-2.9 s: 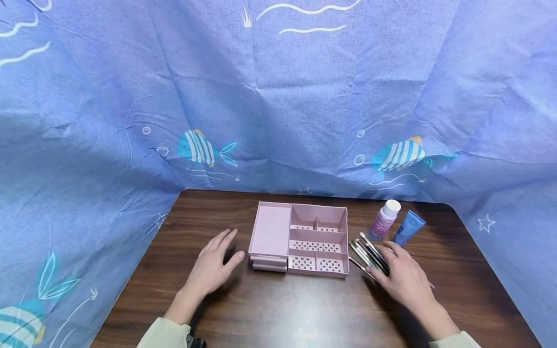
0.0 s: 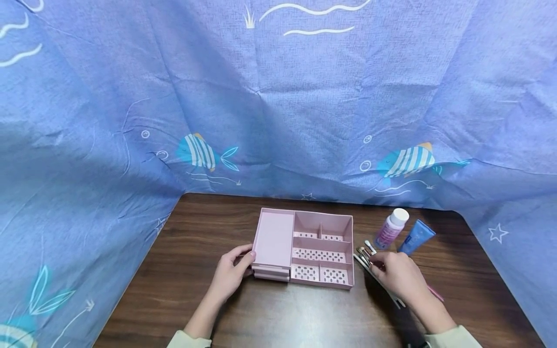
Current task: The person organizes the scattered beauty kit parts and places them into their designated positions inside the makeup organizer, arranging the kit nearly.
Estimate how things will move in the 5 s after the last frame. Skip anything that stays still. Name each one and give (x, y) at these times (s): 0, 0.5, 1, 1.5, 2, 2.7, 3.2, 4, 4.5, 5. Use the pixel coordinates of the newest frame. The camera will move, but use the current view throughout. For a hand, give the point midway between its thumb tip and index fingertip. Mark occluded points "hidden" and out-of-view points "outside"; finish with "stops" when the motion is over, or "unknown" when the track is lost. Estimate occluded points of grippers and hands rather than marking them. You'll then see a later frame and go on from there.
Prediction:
slim makeup brush with dark bristles: (372, 274) (369, 270) (356, 261) (341, 253) (328, 247) (306, 233) (294, 233) (288, 236) (288, 237) (291, 241)
right hand: (372, 266) (367, 256) (356, 248) (343, 240) (331, 231) (308, 220) (296, 220) (290, 225) stops

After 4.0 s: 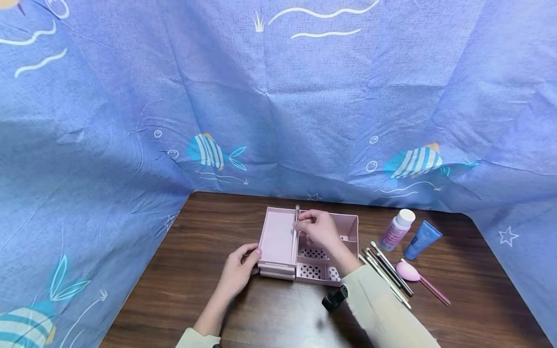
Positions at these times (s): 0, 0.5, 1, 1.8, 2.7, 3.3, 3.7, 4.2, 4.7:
right hand: (295, 224) (295, 225) (298, 226) (304, 228) (339, 236) (354, 241) (363, 247) (371, 260) (372, 268)

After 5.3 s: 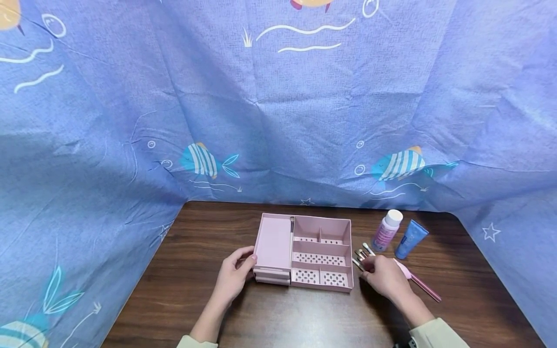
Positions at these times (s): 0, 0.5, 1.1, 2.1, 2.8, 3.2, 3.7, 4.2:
white makeup brush with pale bristles: (362, 270) (360, 268) (357, 269) (371, 270) (359, 256) (346, 251) (327, 244) (306, 237)
right hand: (363, 274) (362, 275) (363, 274) (369, 261) (360, 247) (346, 241) (327, 235) (309, 228)

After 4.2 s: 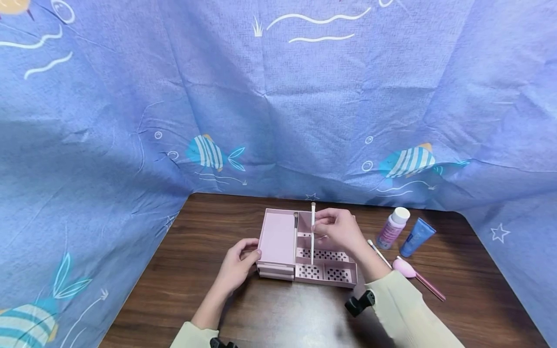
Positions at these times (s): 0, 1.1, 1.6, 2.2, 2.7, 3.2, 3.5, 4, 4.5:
white makeup brush with pale bristles: (312, 233) (291, 234) (292, 233) (291, 238) stops
right hand: (314, 224) (292, 224) (292, 225) (292, 228) (291, 231) (299, 236) (315, 235) (336, 237) (347, 243)

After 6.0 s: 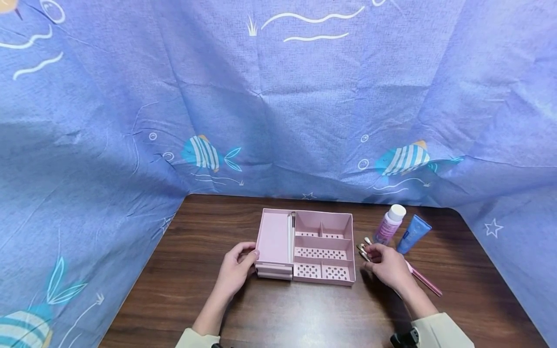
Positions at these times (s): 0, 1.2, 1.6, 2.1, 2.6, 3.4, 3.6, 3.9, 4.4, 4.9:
white makeup brush with small tip: (367, 260) (365, 266) (365, 267) (367, 265) (379, 277) (371, 264) (367, 259) (358, 252) (337, 242) (322, 235)
right hand: (366, 261) (363, 268) (363, 268) (365, 265) (367, 260) (362, 243) (359, 237) (352, 230) (334, 222) (320, 215)

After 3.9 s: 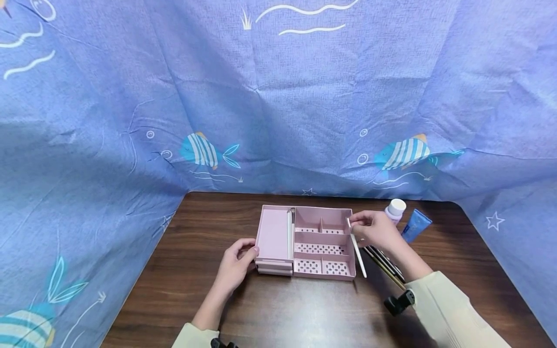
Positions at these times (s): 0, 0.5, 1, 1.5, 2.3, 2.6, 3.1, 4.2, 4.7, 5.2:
white makeup brush with small tip: (357, 248) (335, 239) (321, 231) (302, 227) (286, 229) (284, 233) stops
right hand: (352, 226) (334, 218) (320, 211) (302, 207) (289, 212) (286, 214) (286, 218) (287, 221) (294, 224) (310, 224)

